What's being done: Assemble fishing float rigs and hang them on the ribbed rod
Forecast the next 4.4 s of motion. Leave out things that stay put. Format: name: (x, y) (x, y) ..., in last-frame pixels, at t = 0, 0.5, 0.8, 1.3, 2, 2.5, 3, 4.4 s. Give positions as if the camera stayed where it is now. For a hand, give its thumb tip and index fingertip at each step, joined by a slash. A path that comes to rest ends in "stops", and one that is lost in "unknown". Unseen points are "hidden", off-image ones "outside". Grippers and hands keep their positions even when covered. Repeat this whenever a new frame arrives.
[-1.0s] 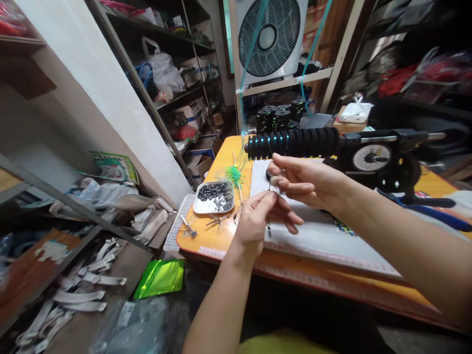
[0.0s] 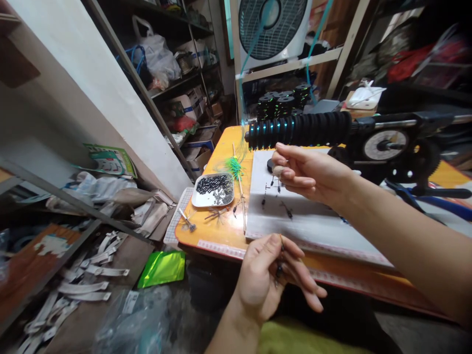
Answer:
fishing line rig with black sinker: (280, 269) (269, 244) (266, 230) stops
fishing line rig with black sinker: hidden hidden hidden (281, 188) (284, 189) (289, 248) (291, 264) (290, 258)
left hand: (274, 232)/(298, 257) (270, 235)/(266, 215) (273, 246)/(253, 219) (280, 156)/(285, 157) (286, 192)/(299, 203) (284, 231)/(306, 253) (285, 243)/(311, 267) (284, 208)/(303, 231)
right hand: (270, 144)/(284, 163) (284, 165)/(278, 166) (274, 159)/(269, 164) (289, 170)/(293, 186) (299, 176)/(299, 182) (281, 180)/(285, 200) (285, 181)/(291, 200) (280, 161)/(299, 186)

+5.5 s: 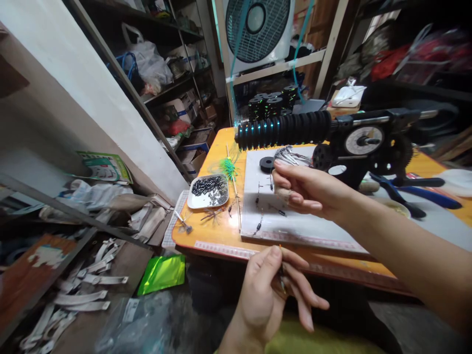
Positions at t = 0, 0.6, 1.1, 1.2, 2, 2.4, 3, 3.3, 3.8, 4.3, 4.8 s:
fishing line rig with black sinker: (282, 280) (282, 275) (275, 182) (275, 182) (287, 264) (286, 262) (276, 255) (267, 237) (262, 236) (277, 236) (277, 236)
fishing line rig with black sinker: hidden hidden hidden hidden hidden hidden hidden hidden hidden (298, 257) (296, 303)
left hand: (272, 245)/(304, 266) (282, 245)/(306, 260) (280, 170)/(294, 164) (284, 171)/(298, 174) (282, 227)/(298, 245) (283, 230)/(299, 251) (274, 225)/(286, 233) (269, 226)/(270, 215) (270, 247)/(257, 216) (310, 259)/(322, 290) (296, 301)/(321, 342)
right hand: (271, 162)/(288, 186) (273, 162)/(279, 182) (275, 151)/(267, 169) (276, 150)/(269, 168) (270, 164)/(280, 182) (269, 164)/(281, 184) (271, 171)/(268, 185) (273, 163)/(267, 163) (279, 169)/(284, 183) (292, 206)/(300, 231) (287, 230)/(296, 253)

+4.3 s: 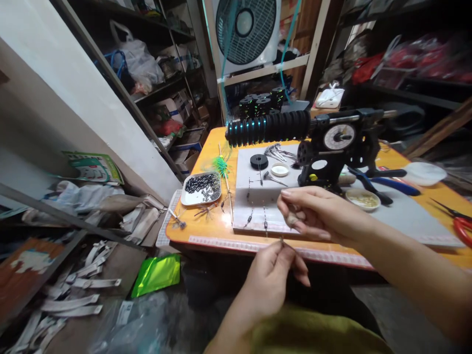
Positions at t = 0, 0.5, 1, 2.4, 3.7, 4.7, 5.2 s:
fishing line rig with black sinker: (282, 241) (281, 281) (284, 301) (279, 258) (282, 306) (273, 246) (291, 277)
left hand: (293, 242)/(304, 270) (281, 280)/(303, 313) (282, 305)/(308, 344) (278, 256)/(287, 275) (275, 305)/(289, 328) (275, 248)/(277, 238) (302, 273)/(306, 288)
right hand: (277, 195)/(284, 218) (273, 217)/(282, 238) (275, 223)/(284, 240) (274, 210)/(294, 239) (274, 212)/(290, 238) (281, 218)/(269, 225) (281, 199)/(296, 226)

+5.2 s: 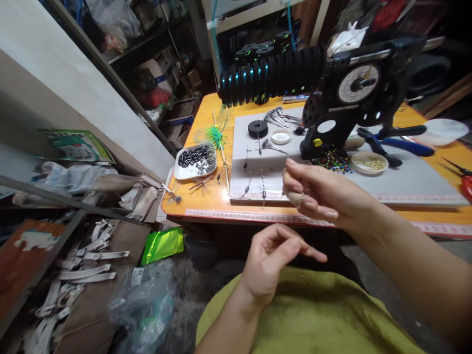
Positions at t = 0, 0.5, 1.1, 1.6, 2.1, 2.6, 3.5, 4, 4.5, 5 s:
fishing line rig with black sinker: (289, 241) (293, 270) (265, 238) (264, 210) (280, 179) (291, 193) (293, 214) (275, 211) (283, 226) (281, 240)
left hand: (300, 236)/(303, 250) (294, 254)/(302, 267) (269, 241)/(260, 222) (257, 221)/(267, 201) (288, 188)/(298, 193) (294, 195)/(312, 220) (292, 202)/(310, 188) (276, 169)/(300, 183) (284, 191)/(306, 217) (281, 213)/(314, 230)
right hand: (281, 162)/(297, 192) (280, 166)/(291, 195) (264, 128)/(260, 126) (278, 119)/(284, 144) (291, 146)/(297, 171) (286, 151)/(301, 175) (287, 152)/(273, 172) (283, 141)/(266, 159) (272, 136)/(292, 159) (275, 138)/(292, 161)

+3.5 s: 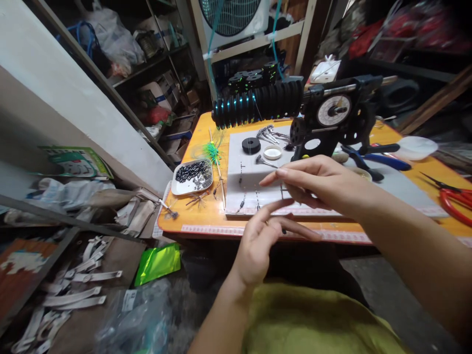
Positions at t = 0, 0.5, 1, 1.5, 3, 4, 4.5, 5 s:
fishing line rig with black sinker: (284, 231) (267, 228) (275, 243) (273, 258) (268, 242) (269, 247) (269, 241) (277, 208)
left hand: (282, 219)/(298, 205) (266, 187)/(289, 200) (275, 209)/(297, 233) (273, 230)/(304, 247) (268, 248)/(271, 230) (263, 254)/(250, 219) (260, 233)/(265, 211) (273, 185)/(286, 199)
right hand: (274, 174)/(264, 190) (270, 163)/(258, 178) (261, 157)/(281, 178) (264, 159)/(280, 180) (271, 226)/(268, 232) (270, 230)/(267, 236) (281, 232)/(279, 237) (301, 194)/(294, 189)

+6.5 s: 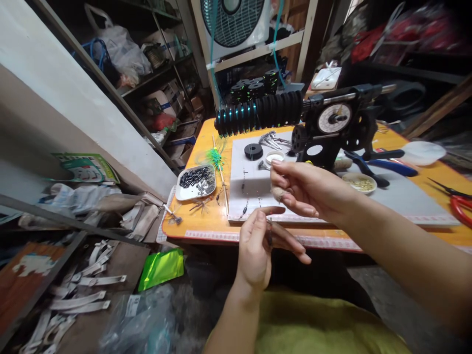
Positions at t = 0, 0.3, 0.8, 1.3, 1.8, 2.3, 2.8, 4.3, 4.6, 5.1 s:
black ribbed rod: (260, 113) (260, 113) (255, 117) (252, 121) (260, 121) (255, 125) (260, 117) (264, 125) (259, 124) (252, 118)
fishing line rig with black sinker: (270, 236) (273, 242) (274, 230) (268, 215) hidden hidden hidden hidden hidden hidden
left hand: (261, 210)/(285, 211) (262, 216)/(277, 209) (275, 228)/(268, 210) unknown
right hand: (269, 164)/(280, 187) (293, 117)/(286, 133) (269, 80)/(277, 110) (250, 98)/(266, 118) (253, 108)/(257, 109) (254, 107)/(257, 112) unknown

